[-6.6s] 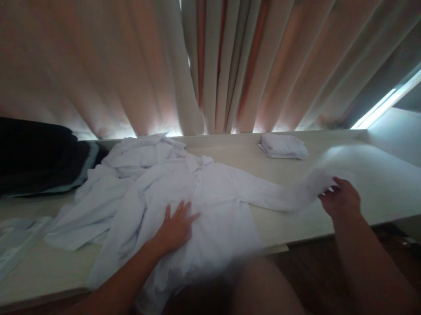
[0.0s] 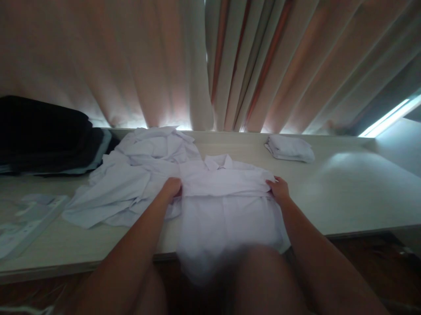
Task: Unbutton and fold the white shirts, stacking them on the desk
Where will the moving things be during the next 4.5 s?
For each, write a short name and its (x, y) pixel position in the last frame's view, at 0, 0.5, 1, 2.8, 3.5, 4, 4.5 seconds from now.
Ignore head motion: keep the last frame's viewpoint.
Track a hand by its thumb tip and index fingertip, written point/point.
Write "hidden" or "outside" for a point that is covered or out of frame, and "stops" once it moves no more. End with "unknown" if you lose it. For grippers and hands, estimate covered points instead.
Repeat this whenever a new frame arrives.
white long-sleeved shirt: (229, 208) (225, 209) (224, 210) (235, 238) (224, 302) (223, 306) (223, 311)
right hand: (267, 176)/(269, 176) (266, 181)/(266, 182) (258, 185)/(257, 179) (305, 243)/(297, 238) outside unknown

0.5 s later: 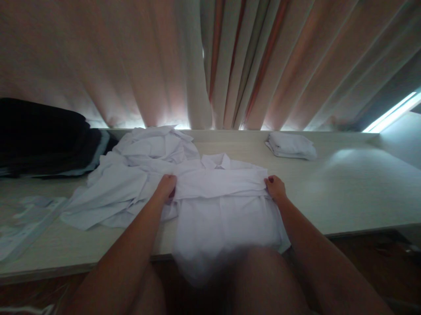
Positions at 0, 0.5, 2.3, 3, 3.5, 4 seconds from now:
white long-sleeved shirt: (225, 208) (223, 209) (234, 239) (222, 305) (221, 310) outside
right hand: (266, 180)/(267, 180) (258, 183)/(257, 178) (306, 243)/(298, 238) outside unknown

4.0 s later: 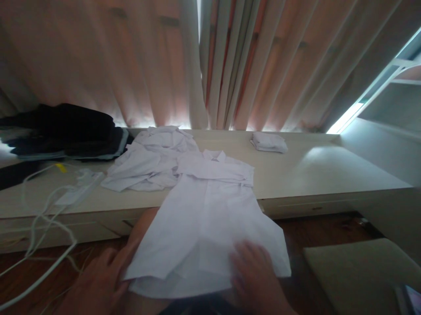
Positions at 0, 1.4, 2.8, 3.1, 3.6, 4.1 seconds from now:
white long-sleeved shirt: (210, 219) (207, 220) (208, 222) (208, 221) (210, 215) (211, 207)
right hand: (239, 275)/(232, 260) (236, 279)/(234, 282) (271, 257)/(272, 247) (276, 253)/(281, 250) unknown

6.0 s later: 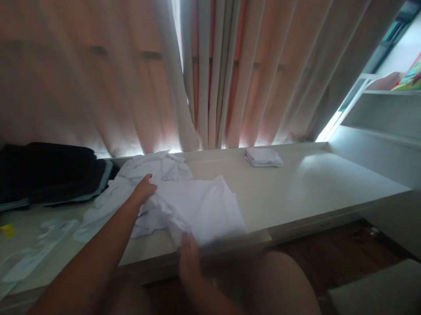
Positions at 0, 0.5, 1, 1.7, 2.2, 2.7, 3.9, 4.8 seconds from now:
white long-sleeved shirt: (201, 210) (214, 212) (210, 214) (214, 214) (217, 215) (214, 217) (216, 216) (209, 204)
left hand: (162, 186)/(158, 175) (217, 165)/(214, 161) (193, 206)/(193, 199) (207, 214)/(208, 202) (208, 228)/(215, 214) (199, 232)/(209, 225) unknown
right hand: (186, 233)/(182, 228) (230, 228)/(219, 224) unknown

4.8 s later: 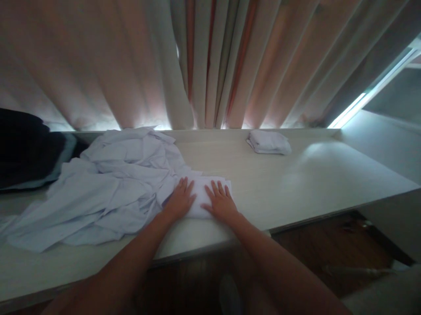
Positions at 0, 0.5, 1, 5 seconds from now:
white long-sleeved shirt: (203, 197) (206, 197) (231, 207) (272, 137)
left hand: (195, 196)/(193, 184) (199, 200)/(194, 189) (219, 222)/(217, 206) (205, 258)/(211, 248)
right hand: (202, 206)/(206, 187) (213, 202)/(217, 186) (246, 266)/(239, 250) (248, 196)/(253, 194)

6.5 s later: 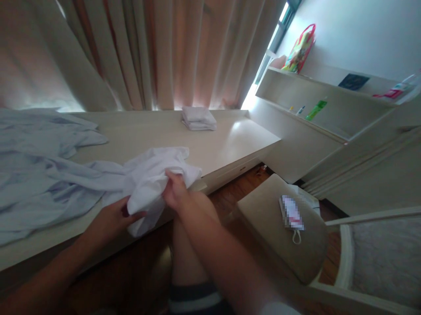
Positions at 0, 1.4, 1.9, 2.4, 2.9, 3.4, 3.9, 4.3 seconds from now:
white long-sleeved shirt: (141, 182) (114, 188) (111, 190) (108, 191) (94, 191) (109, 185) (121, 183) (127, 183)
right hand: (164, 168)/(159, 169) (139, 172)/(148, 176) unknown

